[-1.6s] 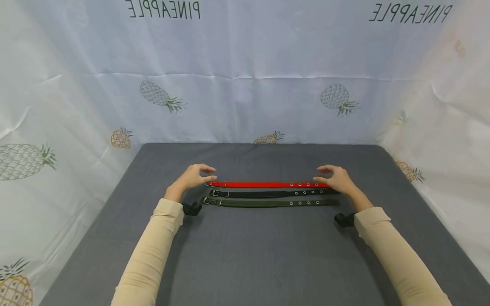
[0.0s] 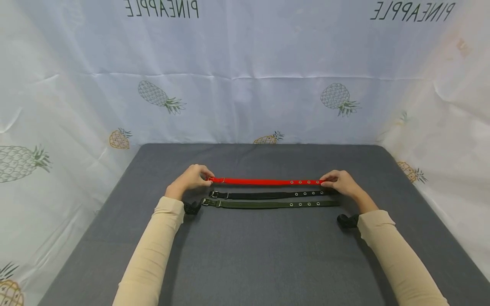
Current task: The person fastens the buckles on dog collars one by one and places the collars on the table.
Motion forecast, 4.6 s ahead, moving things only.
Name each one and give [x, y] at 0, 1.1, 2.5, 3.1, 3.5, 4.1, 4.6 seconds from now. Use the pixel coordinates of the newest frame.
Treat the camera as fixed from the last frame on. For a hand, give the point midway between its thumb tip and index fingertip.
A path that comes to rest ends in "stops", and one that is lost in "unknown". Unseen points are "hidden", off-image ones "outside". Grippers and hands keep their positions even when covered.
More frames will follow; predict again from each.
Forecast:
red dog collar: [268, 183] [265, 177] [264, 183] [264, 189] [266, 193] [267, 199] [270, 203]
left hand: [211, 183] [206, 174] [208, 168] [219, 171] [228, 172] [239, 172] [252, 177]
right hand: [323, 184] [324, 178] [320, 168] [306, 168] [300, 169] [286, 171] [278, 176]

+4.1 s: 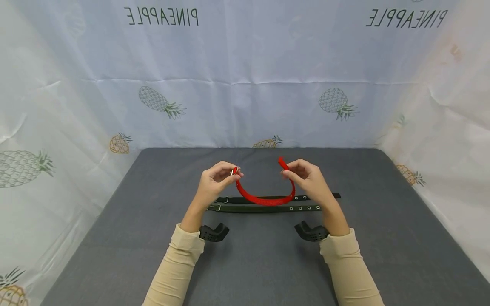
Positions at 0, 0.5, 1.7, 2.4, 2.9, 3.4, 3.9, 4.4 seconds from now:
red dog collar: [266, 202] [269, 205] [266, 202] [266, 213] [263, 215] [262, 213] [262, 208] [262, 208]
left hand: [238, 175] [251, 180] [257, 187] [260, 191] [261, 190] [257, 184] [255, 184] [258, 186]
right hand: [284, 174] [277, 179] [267, 188] [255, 186] [258, 184] [260, 181] [261, 183] [260, 186]

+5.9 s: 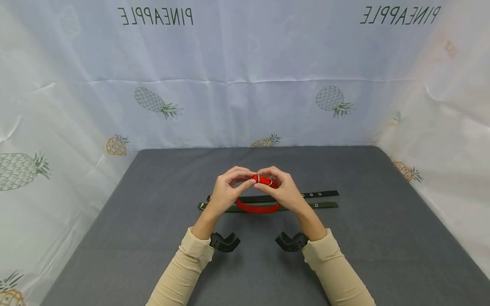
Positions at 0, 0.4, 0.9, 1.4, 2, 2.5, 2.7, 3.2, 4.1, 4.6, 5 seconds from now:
left hand: [255, 182] [253, 180] [248, 175] [246, 173] [237, 167] [239, 167] [238, 165] [252, 175] [257, 184] stops

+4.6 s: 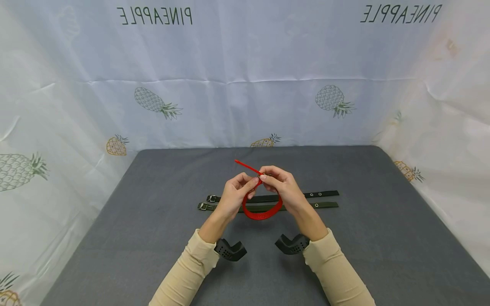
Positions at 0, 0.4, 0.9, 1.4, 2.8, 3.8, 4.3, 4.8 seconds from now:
red dog collar: [261, 217] [260, 216] [260, 214] [261, 214] [257, 212] [257, 205] stops
left hand: [256, 184] [255, 184] [255, 185] [257, 184] [266, 194] [258, 182] stops

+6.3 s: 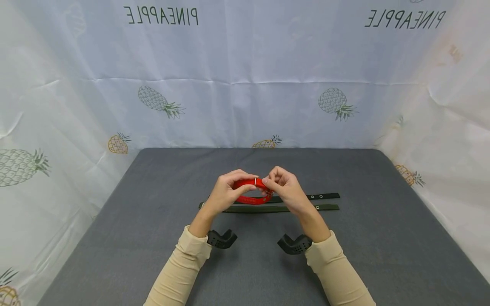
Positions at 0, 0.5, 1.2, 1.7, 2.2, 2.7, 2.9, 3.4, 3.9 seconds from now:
red dog collar: [253, 201] [253, 201] [255, 203] [257, 209] [254, 206] [254, 204] [252, 204] [250, 199] [251, 191]
left hand: [256, 186] [256, 186] [258, 189] [261, 191] [255, 183] [256, 184] [252, 180] [244, 175] [230, 167]

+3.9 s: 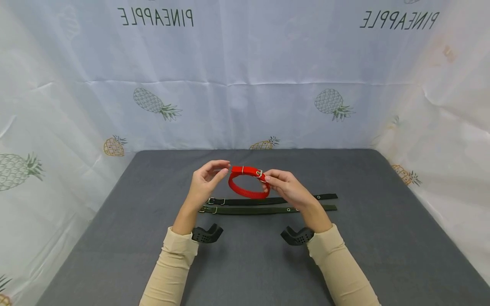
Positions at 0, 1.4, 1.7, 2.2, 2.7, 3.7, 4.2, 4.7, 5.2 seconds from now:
red dog collar: [248, 193] [244, 162] [239, 163] [237, 164] [239, 166] [238, 173] stops
left hand: [227, 169] [217, 166] [217, 166] [216, 166] [216, 167] [213, 166] [218, 167] [215, 192] [217, 202]
right hand: [263, 182] [250, 166] [248, 169] [244, 171] [241, 177] [233, 189] [240, 184] [278, 187] [317, 195]

